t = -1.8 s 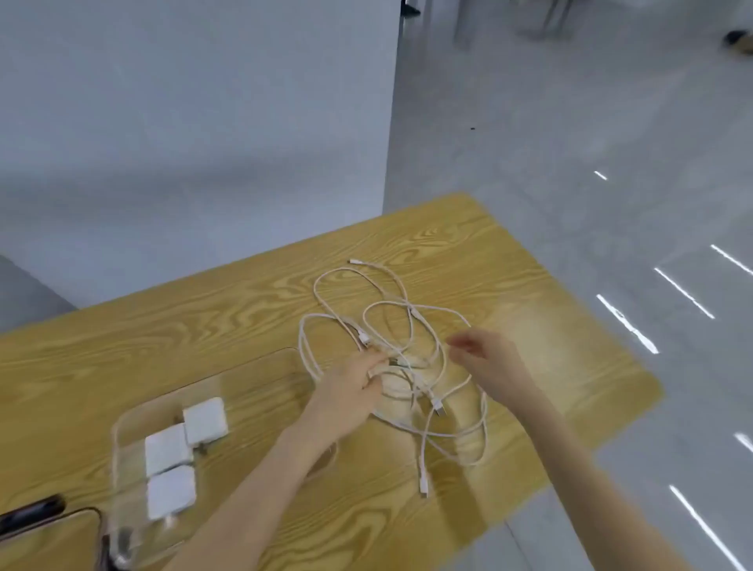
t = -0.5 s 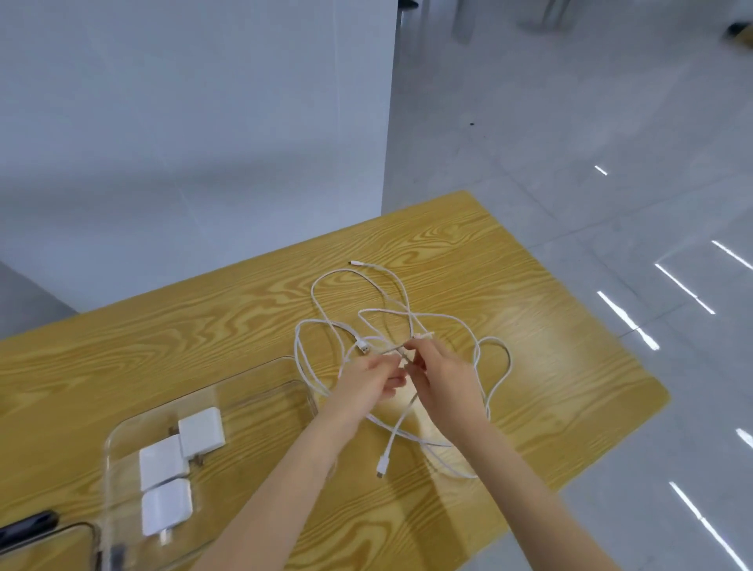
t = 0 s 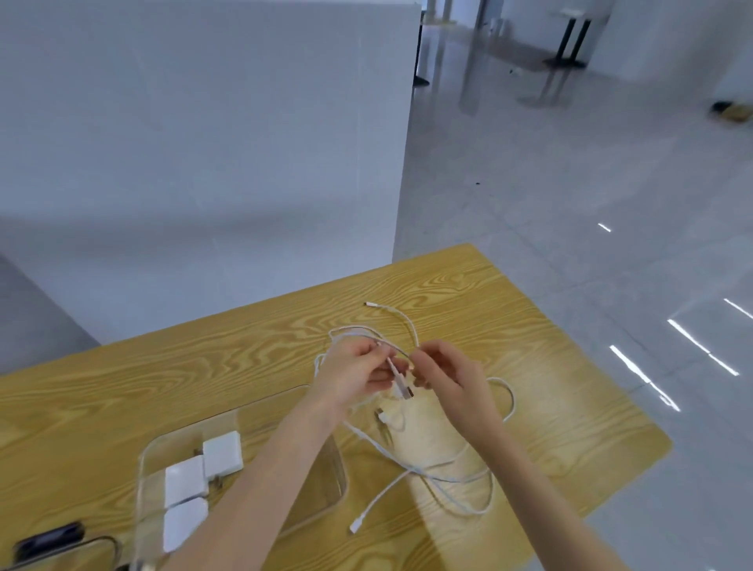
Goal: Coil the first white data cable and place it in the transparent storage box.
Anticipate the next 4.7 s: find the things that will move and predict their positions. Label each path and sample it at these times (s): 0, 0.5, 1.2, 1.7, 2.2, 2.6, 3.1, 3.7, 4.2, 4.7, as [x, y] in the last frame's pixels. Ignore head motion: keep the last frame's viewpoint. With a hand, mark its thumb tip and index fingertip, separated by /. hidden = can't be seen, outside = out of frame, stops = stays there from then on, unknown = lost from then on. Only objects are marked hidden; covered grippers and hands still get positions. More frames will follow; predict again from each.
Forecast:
white USB data cable: [407, 359] [411, 283] [421, 345] [415, 338] [367, 298] [313, 242] [264, 374] [158, 374] [168, 468] [185, 432]
left hand: [389, 347]/[400, 356] [307, 318]/[313, 331] [331, 324]/[357, 331] [327, 317]/[362, 325] [348, 351]/[366, 357] [330, 314]/[351, 313] [216, 397]/[240, 404] [152, 418]/[208, 413] [122, 377]/[153, 358] [190, 408]/[222, 403]
right hand: [410, 356]/[410, 358] [451, 312]/[444, 326] [482, 386]/[513, 372] [440, 400]/[453, 383] [418, 321]/[414, 319] [354, 276]/[338, 256] [319, 371]/[317, 372] [152, 407]/[114, 333] [195, 484]/[183, 480] [189, 414]/[181, 426]

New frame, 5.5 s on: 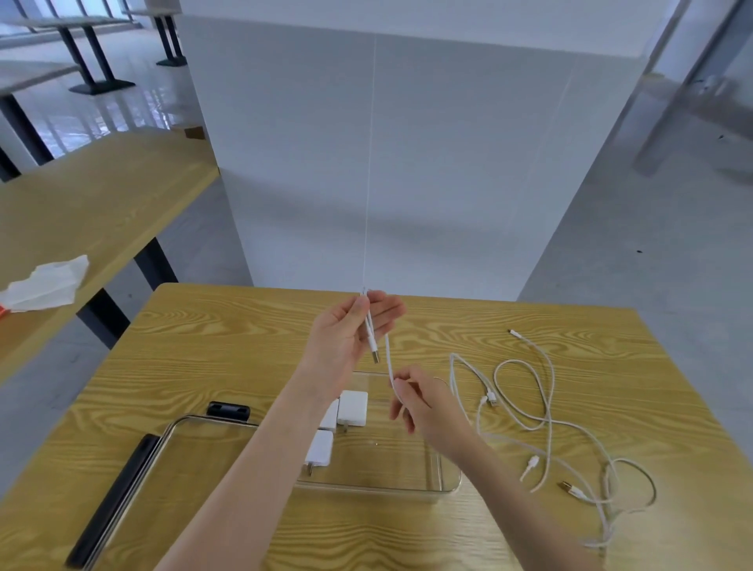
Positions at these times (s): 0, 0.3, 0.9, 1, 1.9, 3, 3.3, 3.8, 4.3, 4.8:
white USB data cable: [384, 344] [379, 353] [402, 330] [406, 327] [393, 348] [392, 370] [401, 369] [383, 332] [392, 336] [393, 343]
left hand: [368, 296]/[390, 296] [381, 331]/[402, 335] [402, 320]/[418, 340] [399, 309]/[411, 323] [404, 334]/[424, 353] [403, 346]/[412, 371] [393, 336]/[401, 362] [361, 300]/[368, 311] [360, 317]/[372, 327] [365, 326]/[379, 336]
right hand: [395, 382]/[386, 389] [397, 381]/[390, 394] [414, 322]/[408, 313] [411, 317]/[400, 311] [397, 331]/[414, 320] [400, 352]/[400, 352] [398, 333]/[403, 340] [401, 341]/[381, 339] [411, 334]/[406, 334] [408, 341]/[405, 342]

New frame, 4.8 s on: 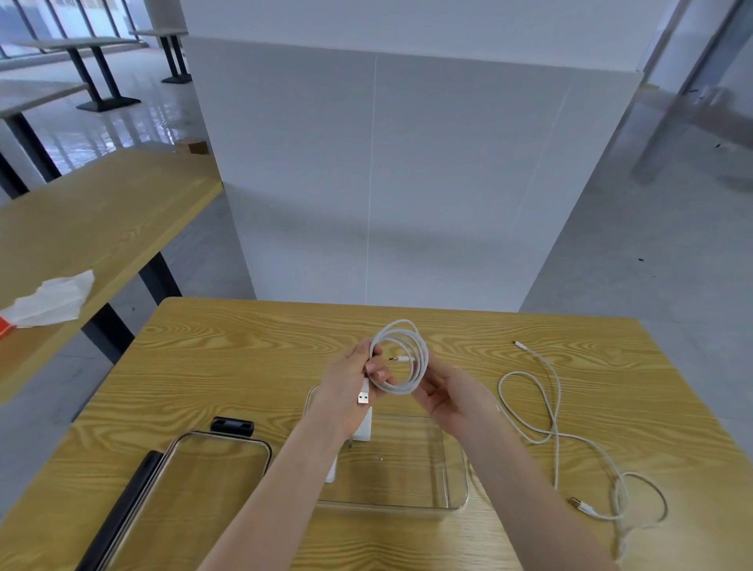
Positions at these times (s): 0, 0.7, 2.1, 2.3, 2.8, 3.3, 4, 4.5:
white USB data cable: [398, 358] [388, 342] [390, 342] [391, 342] [401, 344] [409, 348] [414, 357] [408, 415]
left hand: [370, 340]/[383, 351] [354, 335]/[371, 346] [362, 332]/[371, 337] [364, 338]/[377, 346] [369, 344]/[396, 353] [381, 347]/[399, 349] [390, 344]/[410, 356] [384, 414]/[399, 425]
right hand: [412, 355]/[409, 357] [381, 367]/[396, 341] [406, 384]/[403, 386] [399, 374]/[388, 363] [400, 357]/[401, 353] [404, 357]/[399, 351] [401, 366]/[402, 363] [428, 415]/[425, 409]

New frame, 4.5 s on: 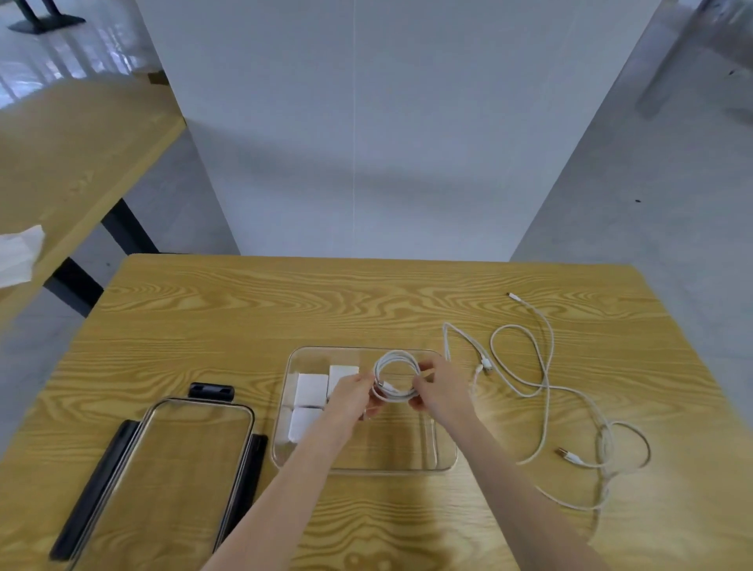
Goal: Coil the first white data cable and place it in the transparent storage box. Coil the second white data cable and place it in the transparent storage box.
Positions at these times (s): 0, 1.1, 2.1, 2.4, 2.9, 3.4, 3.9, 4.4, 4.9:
white USB data cable: [397, 376] [398, 389] [404, 391] stops
white USB data cable: [553, 387] [553, 387] [562, 386] [561, 387] [581, 384] [545, 380] [605, 384] [560, 360] [502, 345]
left hand: [371, 378]/[387, 388] [372, 393]/[380, 412] [490, 420]/[493, 397] [489, 411]/[500, 403] [530, 315]/[521, 294] [415, 239]/[430, 239] [559, 368]/[561, 374] [480, 276]/[491, 282] [432, 315]/[439, 317]
right hand: [418, 377]/[415, 370] [419, 391]/[413, 372] [531, 448]/[541, 451] [537, 455]/[540, 444] [560, 365]/[527, 393] [572, 395]/[567, 396] [552, 380]/[547, 383] [633, 400]/[625, 409] [620, 314]/[600, 320]

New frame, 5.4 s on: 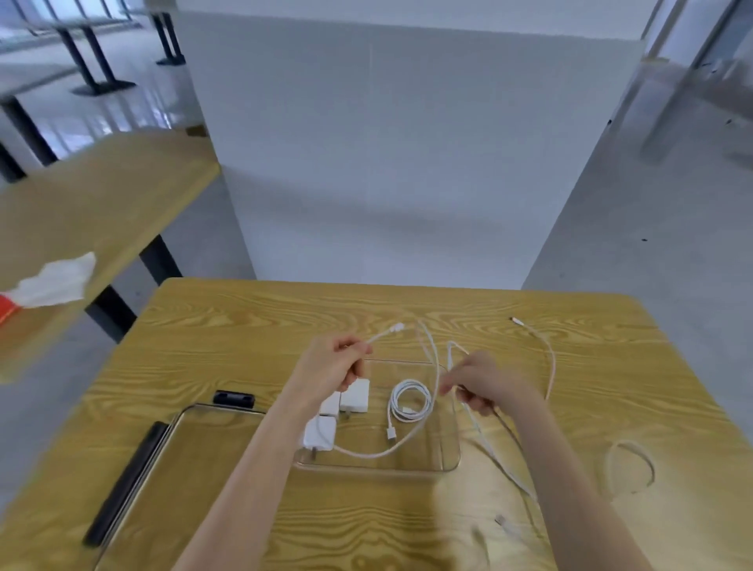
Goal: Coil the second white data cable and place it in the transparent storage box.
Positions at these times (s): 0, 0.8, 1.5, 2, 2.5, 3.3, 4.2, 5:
white USB data cable: [431, 406] [376, 353] [394, 329] [384, 348] [373, 340] [358, 335] [371, 326] [386, 338]
left hand: [364, 345]/[375, 356] [359, 293]/[372, 297] [378, 317]/[384, 335] [374, 311]/[396, 317] [378, 311]/[400, 325] [351, 287]/[376, 289] [367, 311]/[389, 329] [386, 319]/[407, 334]
right hand: [445, 386]/[446, 398] [390, 320]/[369, 327] [392, 314]/[410, 333] [375, 331]/[375, 360] [374, 364]/[423, 365] [362, 363]/[380, 397] [383, 316]/[374, 341] [398, 314]/[404, 336]

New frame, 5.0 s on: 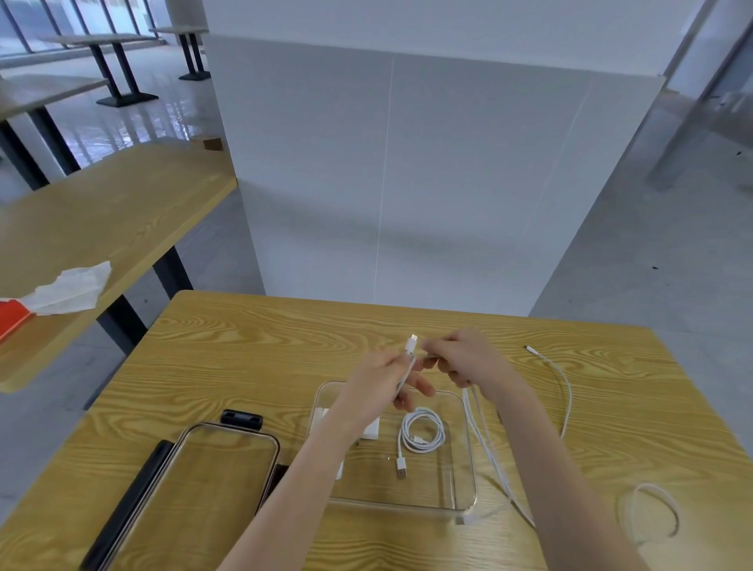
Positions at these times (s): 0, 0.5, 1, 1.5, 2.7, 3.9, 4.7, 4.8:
white USB data cable: [407, 370] [400, 352] [407, 341] [374, 358] [377, 349] [400, 376] [402, 362] [409, 366]
left hand: [409, 350]/[430, 367] [408, 339]/[417, 373] [396, 314]/[421, 324] [359, 332]/[384, 339] [373, 317]/[393, 320] [412, 354]/[424, 373] [404, 341]/[424, 356] [410, 346]/[428, 362]
right hand: [419, 344]/[425, 367] [421, 337]/[407, 356] [393, 366]/[398, 395] [452, 334]/[479, 369] [378, 387]/[361, 405] [410, 372]/[421, 378] [426, 339]/[414, 339] [423, 329]/[413, 329]

